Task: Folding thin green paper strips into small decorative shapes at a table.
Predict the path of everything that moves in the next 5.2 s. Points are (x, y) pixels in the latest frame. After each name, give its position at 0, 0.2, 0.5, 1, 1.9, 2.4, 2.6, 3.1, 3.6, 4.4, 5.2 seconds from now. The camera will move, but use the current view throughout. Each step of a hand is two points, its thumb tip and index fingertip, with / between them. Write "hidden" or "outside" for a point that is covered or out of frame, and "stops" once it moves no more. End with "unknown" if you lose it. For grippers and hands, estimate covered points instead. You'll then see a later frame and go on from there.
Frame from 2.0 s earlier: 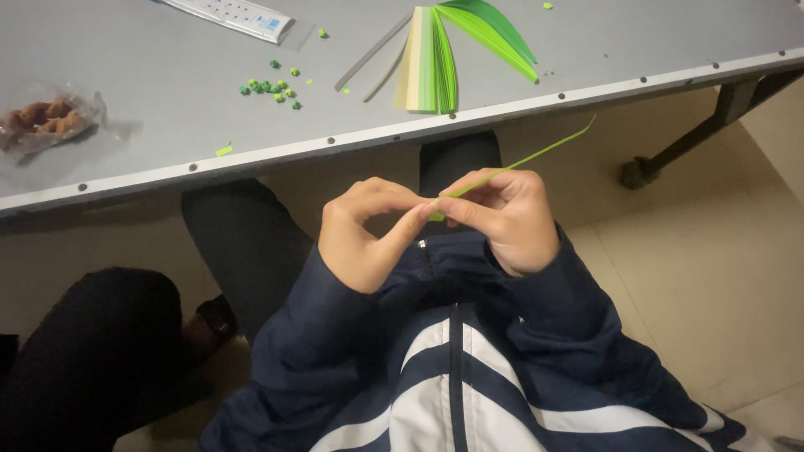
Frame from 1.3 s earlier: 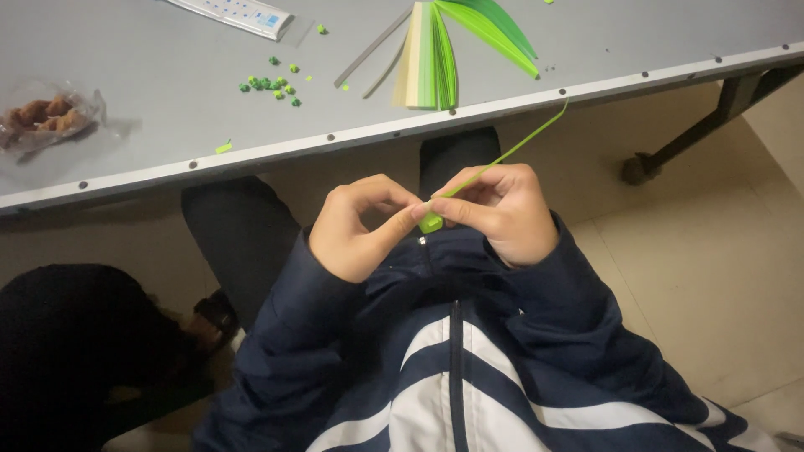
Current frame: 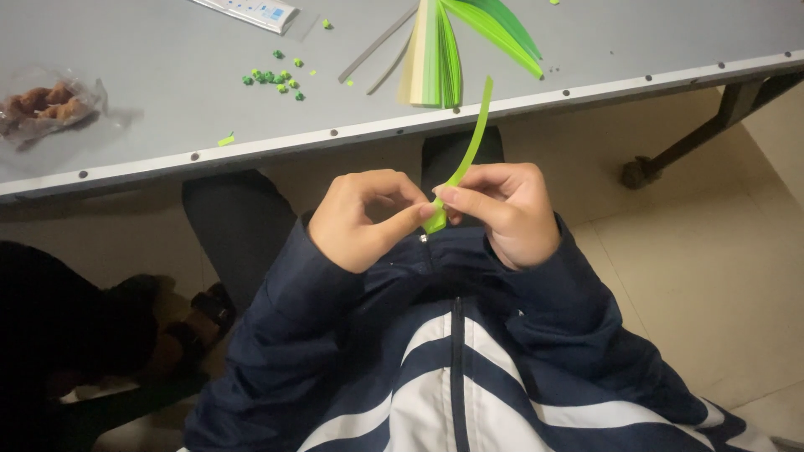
lime green paper strip: (462, 168) (465, 168) (470, 167) (428, 166) (433, 164) (437, 167) (439, 172) (444, 175) (444, 179) stops
left hand: (433, 204)/(433, 213) (434, 209)/(434, 217) (437, 214)/(436, 223) (425, 186)/(427, 192) (442, 188)/(441, 186) (450, 197)/(451, 192) (449, 197)/(448, 189) (456, 203)/(446, 194) (445, 197)/(442, 196) (445, 215)/(442, 210) (442, 219)/(437, 213)
right hand: (440, 192)/(442, 194) (447, 185)/(451, 193) (457, 175)/(460, 183) (449, 195)/(445, 180) (457, 191)/(457, 192) (464, 194)/(463, 199) (464, 195)/(460, 197) (466, 198)/(462, 200) (463, 198)/(458, 199) (443, 191)/(444, 201) (437, 197)/(446, 209)

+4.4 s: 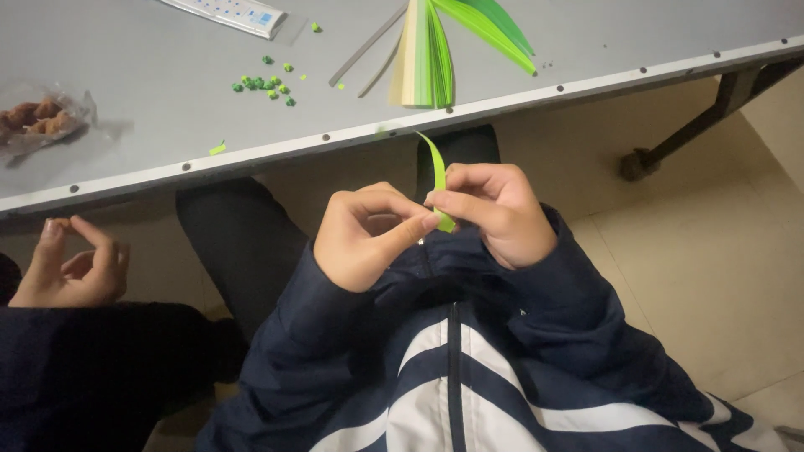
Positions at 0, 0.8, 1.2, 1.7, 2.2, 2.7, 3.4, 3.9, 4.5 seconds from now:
lime green paper strip: (440, 180) (440, 182) (444, 179) (435, 176) (417, 184) (420, 187) (412, 183) (435, 192) (442, 175)
left hand: (437, 220)/(434, 215) (434, 224)/(429, 217) (434, 227)/(429, 223) (434, 227)/(428, 222) (425, 213)/(420, 208) (426, 213)/(422, 196) (424, 200)/(424, 199) (437, 216)/(433, 216) (449, 222)/(443, 217)
right hand: (434, 195)/(436, 205) (428, 202)/(437, 213) (429, 203)/(444, 219) (427, 204)/(436, 217) (442, 184)/(427, 191) (434, 215)/(430, 208) (435, 218)/(428, 206) (434, 204)/(434, 205) (439, 191)/(445, 210)

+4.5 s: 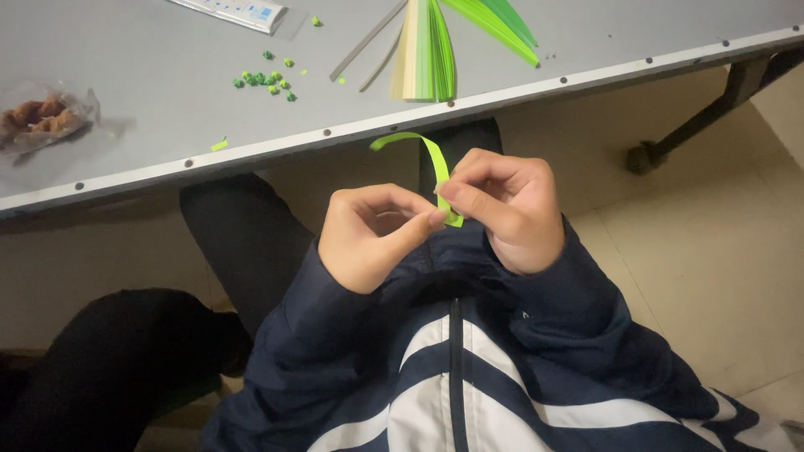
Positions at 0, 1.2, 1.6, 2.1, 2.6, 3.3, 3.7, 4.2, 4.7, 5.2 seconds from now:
lime green paper strip: (441, 169) (427, 181) (422, 183) (420, 180) (427, 184) (425, 189) (447, 172) (452, 177) (432, 178) (432, 179)
left hand: (448, 217)/(443, 212) (433, 204)/(428, 200) (434, 195)/(434, 195) (433, 190)/(432, 191) (444, 204)/(437, 188) (442, 212)/(433, 205) (453, 231)/(446, 212) (457, 219)/(451, 211) (446, 204)/(440, 201) (441, 198)/(442, 195)
right hand: (439, 186)/(444, 205) (445, 209)/(441, 201) (441, 215)/(438, 205) (443, 214)/(439, 201) (442, 215)/(439, 203) (461, 187)/(455, 183) (439, 193)/(449, 203) (445, 191)/(452, 202) (460, 178)/(449, 189) (446, 204)/(448, 209)

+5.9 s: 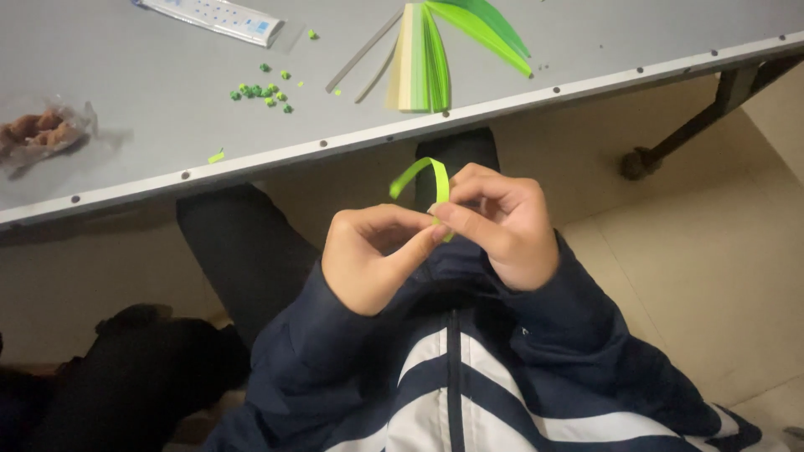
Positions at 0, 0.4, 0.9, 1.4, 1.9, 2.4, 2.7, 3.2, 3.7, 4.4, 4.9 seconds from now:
lime green paper strip: (442, 188) (418, 183) (417, 196) (419, 198) (424, 206) (421, 201) (428, 199) (418, 199) stops
left hand: (447, 230)/(442, 223) (432, 214)/(426, 206) (424, 208)/(424, 207) (426, 209)/(429, 209) (438, 220)/(434, 211) (432, 221)/(428, 224) (444, 226)/(438, 227) (443, 221)/(442, 215) (442, 218)/(439, 207) (443, 230)/(438, 221) (441, 232)/(441, 222)
right hand: (437, 205)/(447, 219) (442, 209)/(440, 215) (434, 222)/(433, 239) (435, 227)/(437, 245) (436, 229)/(438, 244) (459, 198)/(448, 225) (447, 198)/(427, 210) (443, 226)/(431, 212) (444, 220)/(436, 206) (445, 228)/(439, 216) (444, 223)/(440, 214)

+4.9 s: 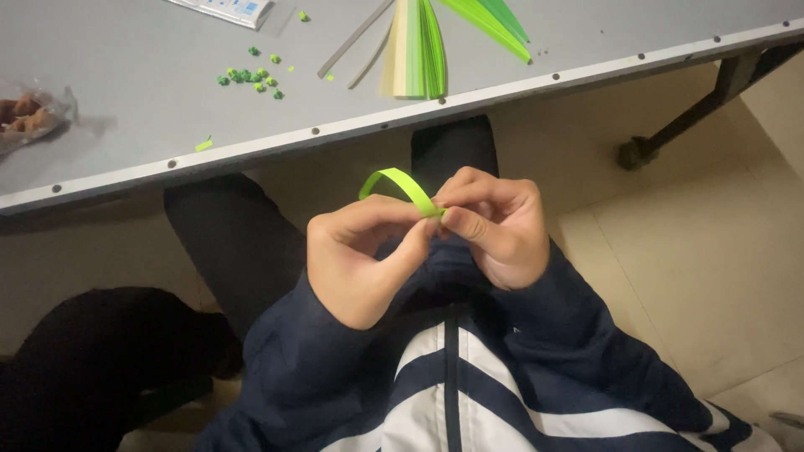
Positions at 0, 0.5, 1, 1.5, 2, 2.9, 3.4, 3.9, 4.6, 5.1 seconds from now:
lime green paper strip: (413, 190) (425, 196) (421, 198) (448, 275) (474, 254) (431, 216) (460, 271) (464, 271) (479, 294) (420, 221)
left hand: (438, 225)/(437, 214) (440, 215)/(442, 208) (449, 231)/(436, 210) (407, 209)/(417, 198) (419, 210)/(428, 202) (425, 222)/(431, 215) (416, 204)/(420, 210) (418, 204)/(413, 194) (410, 203)/(419, 201) (416, 210)/(423, 209)
right hand: (441, 215)/(437, 206) (450, 210)/(443, 203) (445, 208)/(446, 201) (492, 212)/(459, 263) (436, 217)/(441, 206) (434, 214)/(440, 217) (423, 226)/(419, 212) (423, 220)/(427, 218) (419, 211)/(424, 209) (429, 213)/(427, 210)

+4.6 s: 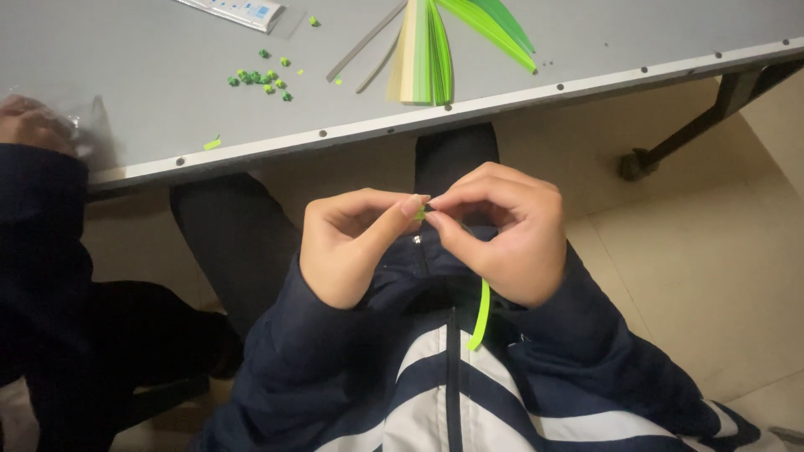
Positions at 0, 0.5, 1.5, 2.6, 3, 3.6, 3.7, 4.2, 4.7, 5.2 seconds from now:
lime green paper strip: (484, 295) (427, 222) (495, 275) (485, 262) (495, 277) (422, 212) (422, 212) (425, 209) (424, 202) (427, 225)
left hand: (417, 204)/(426, 202) (424, 211)/(430, 210) (424, 212)/(438, 207) (424, 210)/(426, 205) (428, 215)/(434, 204) (425, 204)/(424, 201) (427, 203)/(426, 199) (424, 210)/(427, 197) (423, 203)/(427, 197) (424, 223)/(440, 208)
right hand: (426, 212)/(431, 210) (436, 215)/(434, 211) (436, 214)/(449, 215) (433, 219)/(434, 214) (430, 224)/(435, 218) (429, 217)/(429, 205) (429, 216)/(429, 204) (428, 213)/(432, 209) (423, 206)/(428, 197) (433, 233)/(435, 229)

